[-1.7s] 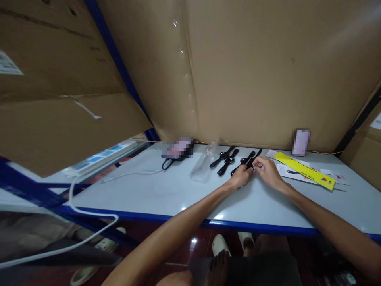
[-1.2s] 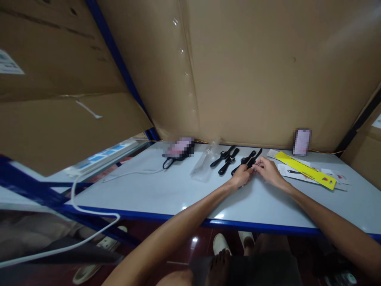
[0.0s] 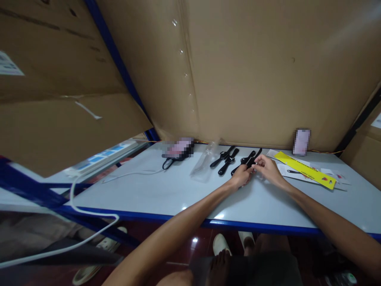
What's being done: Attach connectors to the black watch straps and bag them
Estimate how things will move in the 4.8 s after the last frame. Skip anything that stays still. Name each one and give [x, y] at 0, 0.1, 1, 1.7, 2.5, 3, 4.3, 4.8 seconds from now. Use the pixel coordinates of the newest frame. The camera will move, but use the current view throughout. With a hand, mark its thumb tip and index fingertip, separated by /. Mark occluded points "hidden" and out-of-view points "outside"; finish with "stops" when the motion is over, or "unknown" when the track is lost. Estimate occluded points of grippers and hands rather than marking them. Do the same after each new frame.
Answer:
right hand: [253, 165]/[255, 163] [253, 166]/[256, 165] [255, 167]/[254, 167] [256, 168]/[254, 165] [253, 167]/[253, 165] [256, 168]/[253, 168] [253, 167]/[254, 166] [256, 170]/[254, 172]

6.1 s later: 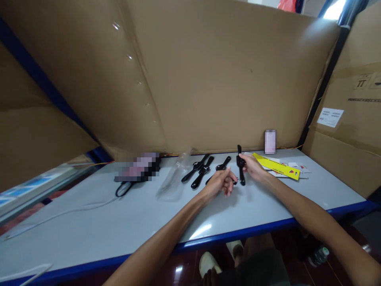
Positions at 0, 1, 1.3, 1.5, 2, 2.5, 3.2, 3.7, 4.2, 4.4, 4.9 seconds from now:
black watch with strap: [240, 162] [250, 172] [244, 161] stops
black watch with strap: [220, 168] [219, 168] [216, 161] [223, 164] [230, 163] [229, 164] [225, 163] [226, 165] stops
left hand: [232, 165]/[234, 180] [215, 175]/[213, 176] [217, 165]/[219, 169] [216, 162]/[224, 172] [231, 168]/[225, 177] [228, 170]/[227, 177] [221, 171]/[221, 172] [223, 172]/[223, 170] [228, 168]/[226, 175] stops
right hand: [238, 154]/[238, 161] [242, 159]/[242, 161] [237, 161]/[236, 163] [234, 162]/[235, 166] [232, 153]/[232, 161] [231, 158]/[235, 168] [228, 161]/[228, 169] [228, 166]/[232, 168] [232, 168]/[225, 168] [233, 169]/[227, 171] [234, 169]/[224, 168]

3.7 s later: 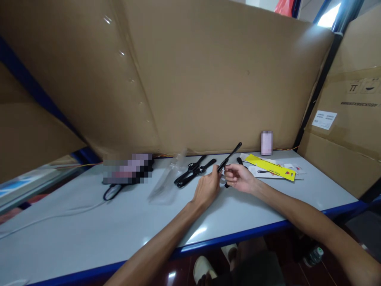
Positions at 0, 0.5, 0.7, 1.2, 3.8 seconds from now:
left hand: [219, 174]/[219, 172] [224, 169]/[222, 176] [223, 169]/[221, 176] [223, 170]/[221, 177] [224, 173]/[225, 177]
right hand: [224, 167]/[229, 169] [228, 169]/[221, 169] [230, 170]/[224, 172] [230, 170]/[220, 169] [228, 170]/[222, 170]

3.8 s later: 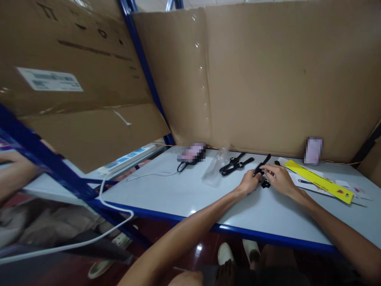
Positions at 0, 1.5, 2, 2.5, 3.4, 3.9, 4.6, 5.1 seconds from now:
black watch with strap: [259, 168] [261, 171] [261, 169] [255, 161] [260, 173] [258, 175] stops
black watch with strap: [239, 164] [239, 164] [239, 164] [239, 164] [239, 164] [240, 164] [249, 168] [249, 168]
left hand: [262, 173]/[262, 177] [263, 174]/[261, 176] [261, 173]/[259, 176] [253, 166]/[254, 171] [255, 176]/[254, 176] [240, 169]/[239, 166] [246, 172]/[242, 171] [245, 173]/[245, 170]
right hand: [266, 171]/[260, 170] [266, 174]/[264, 170] [268, 177]/[265, 177] [275, 169]/[272, 171] [269, 173]/[271, 178] [281, 155]/[279, 162] [277, 159]/[277, 168] [272, 162]/[273, 170]

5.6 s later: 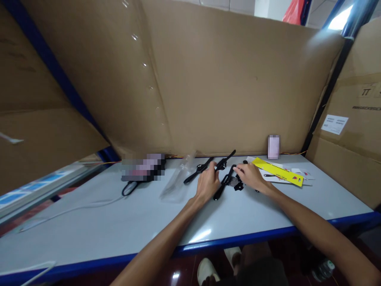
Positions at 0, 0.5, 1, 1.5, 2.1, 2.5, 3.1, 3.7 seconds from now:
black watch with strap: [221, 164] [227, 165] [225, 167] [229, 167] stops
left hand: [217, 173]/[219, 167] [228, 170]/[228, 170] [228, 174]/[226, 174] [227, 172]/[228, 181] [228, 173]/[226, 183] [229, 172]/[226, 183] stops
right hand: [234, 168]/[237, 175] [230, 163]/[233, 173] [231, 169]/[234, 171] [233, 171]/[228, 170] [235, 173]/[227, 170] [236, 172]/[230, 172] [235, 175]/[227, 175] [238, 172]/[231, 173]

